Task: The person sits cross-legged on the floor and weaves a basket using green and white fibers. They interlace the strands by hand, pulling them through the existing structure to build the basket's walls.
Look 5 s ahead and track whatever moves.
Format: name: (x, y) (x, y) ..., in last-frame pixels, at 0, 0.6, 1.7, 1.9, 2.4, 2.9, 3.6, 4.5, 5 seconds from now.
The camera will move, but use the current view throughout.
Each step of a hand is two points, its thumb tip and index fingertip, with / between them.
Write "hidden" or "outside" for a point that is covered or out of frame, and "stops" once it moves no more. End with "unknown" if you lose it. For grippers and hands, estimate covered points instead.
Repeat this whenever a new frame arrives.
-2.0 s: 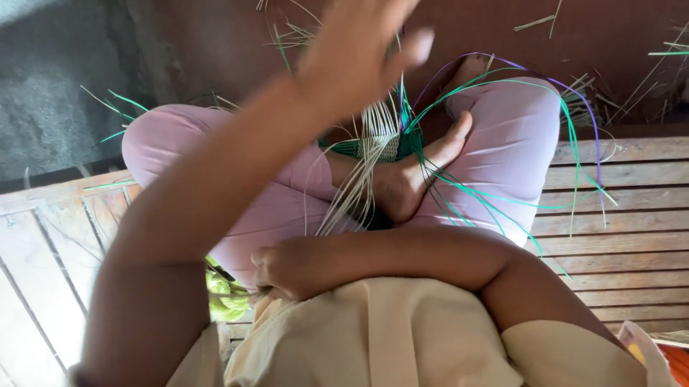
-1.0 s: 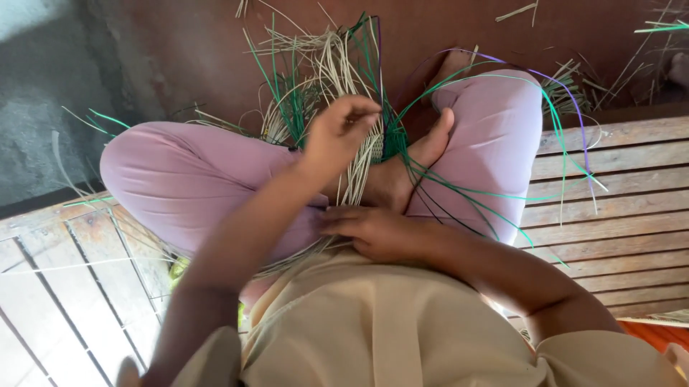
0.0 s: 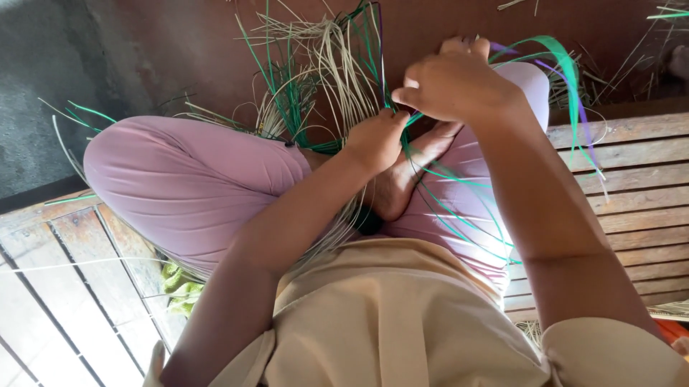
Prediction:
left hand: (396, 136)/(405, 120) (437, 10)/(390, 43) (387, 132)/(368, 119) (387, 135)/(363, 117) (395, 133)/(372, 121) (386, 131)/(370, 128) (390, 133)/(371, 126) (397, 133)/(375, 126) (398, 123)/(378, 123)
right hand: (398, 93)/(417, 95) (394, 133)/(402, 116) (386, 108)/(417, 112) (386, 112)/(416, 113) (392, 132)/(412, 128) (385, 104)/(407, 94) (385, 89)/(405, 91) (388, 86)/(408, 86) (396, 122)/(416, 116)

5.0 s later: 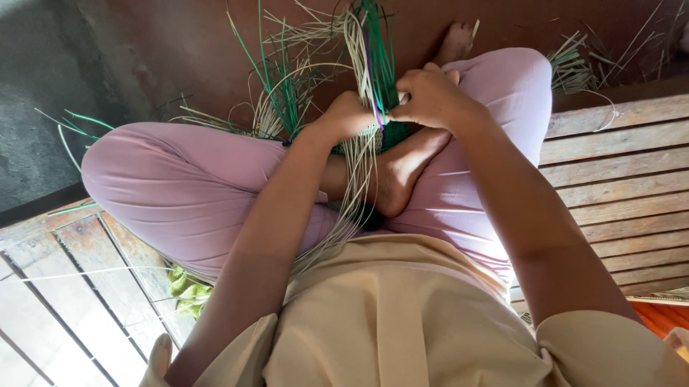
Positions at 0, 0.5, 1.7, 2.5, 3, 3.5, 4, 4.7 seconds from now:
left hand: (390, 119)/(370, 120) (387, 120)/(364, 117) (391, 131)/(365, 126) (364, 124)/(359, 116) (389, 128)/(386, 122) (389, 126)/(385, 124) (394, 125)/(375, 129) (373, 123)/(363, 118)
right hand: (389, 118)/(410, 110) (401, 117)/(410, 118) (384, 84)/(394, 83) (395, 130)/(411, 125) (394, 116)/(397, 103) (393, 114)/(405, 111) (389, 72)/(400, 67) (396, 133)/(414, 128)

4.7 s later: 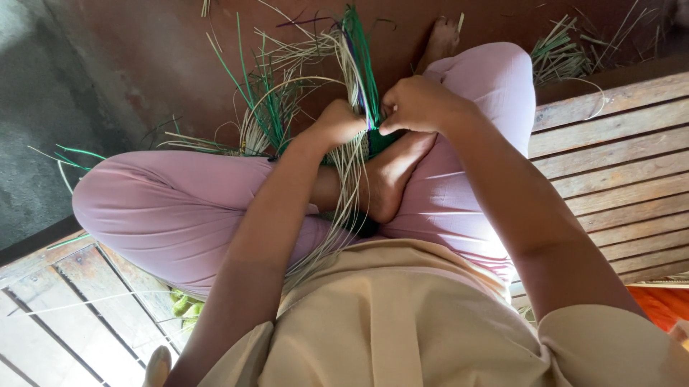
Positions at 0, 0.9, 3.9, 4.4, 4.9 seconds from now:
partly woven green and white fiber basket: (370, 138) (371, 138) (350, 128) (342, 139) (338, 134)
left hand: (360, 125)/(349, 121) (382, 126)/(377, 123) (473, 234)/(472, 237) (389, 141)/(388, 112) (362, 138)/(377, 124)
right hand: (383, 134)/(401, 127) (388, 117)/(394, 110) (394, 39)/(391, 39) (392, 110)/(384, 109) (318, 63)/(318, 72)

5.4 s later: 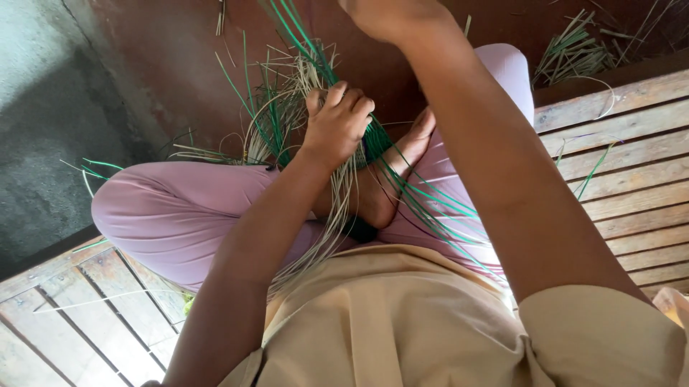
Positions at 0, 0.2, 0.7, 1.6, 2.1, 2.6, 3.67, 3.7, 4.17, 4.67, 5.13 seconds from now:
partly woven green and white fiber basket: (360, 140) (364, 138) (365, 138) (368, 140) (371, 142) (373, 143) (373, 140) (373, 140) (374, 140) (375, 142) (370, 145)
left hand: (362, 112)/(364, 113) (362, 116)/(369, 113) (373, 118)/(365, 121) (360, 109)/(358, 121) (374, 119)/(379, 124) (385, 120)/(372, 110) (380, 119)/(376, 129) (381, 117)/(378, 127) (377, 126)/(370, 130) (376, 122)/(380, 137) (384, 119)/(378, 125)

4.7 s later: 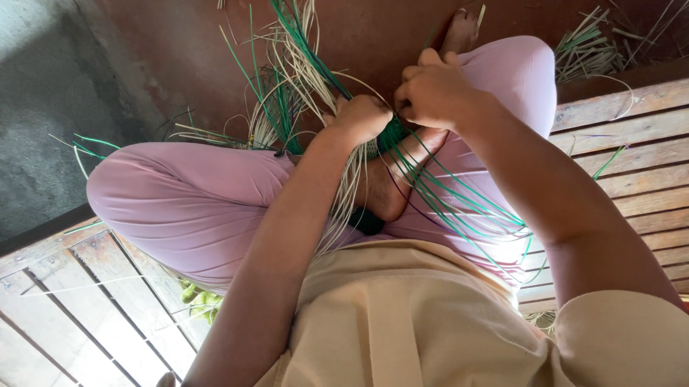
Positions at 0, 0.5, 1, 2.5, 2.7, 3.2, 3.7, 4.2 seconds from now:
left hand: (382, 114)/(385, 130) (390, 111)/(383, 117) (370, 113)/(361, 115) (388, 113)/(382, 116) (401, 103)/(371, 107) (364, 124)/(365, 130) (368, 108)/(360, 119) (399, 106)/(387, 118)
right hand: (407, 113)/(405, 113) (404, 117)/(403, 111) (400, 41)/(388, 57) (323, 56)/(315, 45) (265, 74)/(252, 67) (378, 104)/(389, 115) (424, 54)/(438, 39) (394, 19)/(392, 15)

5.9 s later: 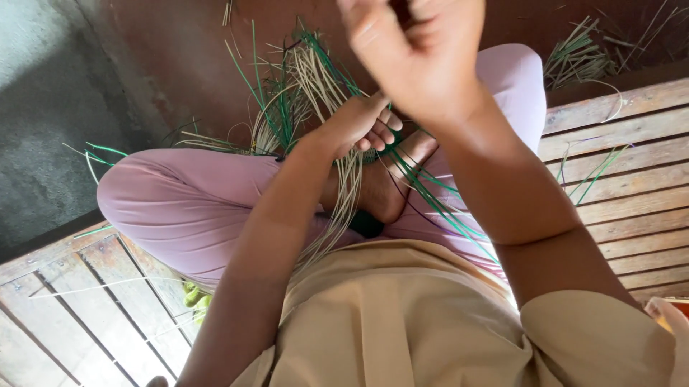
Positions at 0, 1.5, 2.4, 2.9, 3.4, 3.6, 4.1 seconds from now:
partly woven green and white fiber basket: (370, 142) (367, 139) (358, 139) (350, 141) stops
left hand: (391, 86)/(396, 130) (334, 157)/(334, 154) (305, 142)/(312, 146) (293, 121)/(294, 129) (293, 121)/(297, 121) (313, 143)/(315, 149) (325, 153)/(314, 141)
right hand: outside/(398, 31) (397, 118)/(393, 119) (378, 95)/(383, 93) (333, 129)/(333, 124) (331, 128)/(328, 127) (333, 132)/(333, 132) (331, 123)/(323, 118)

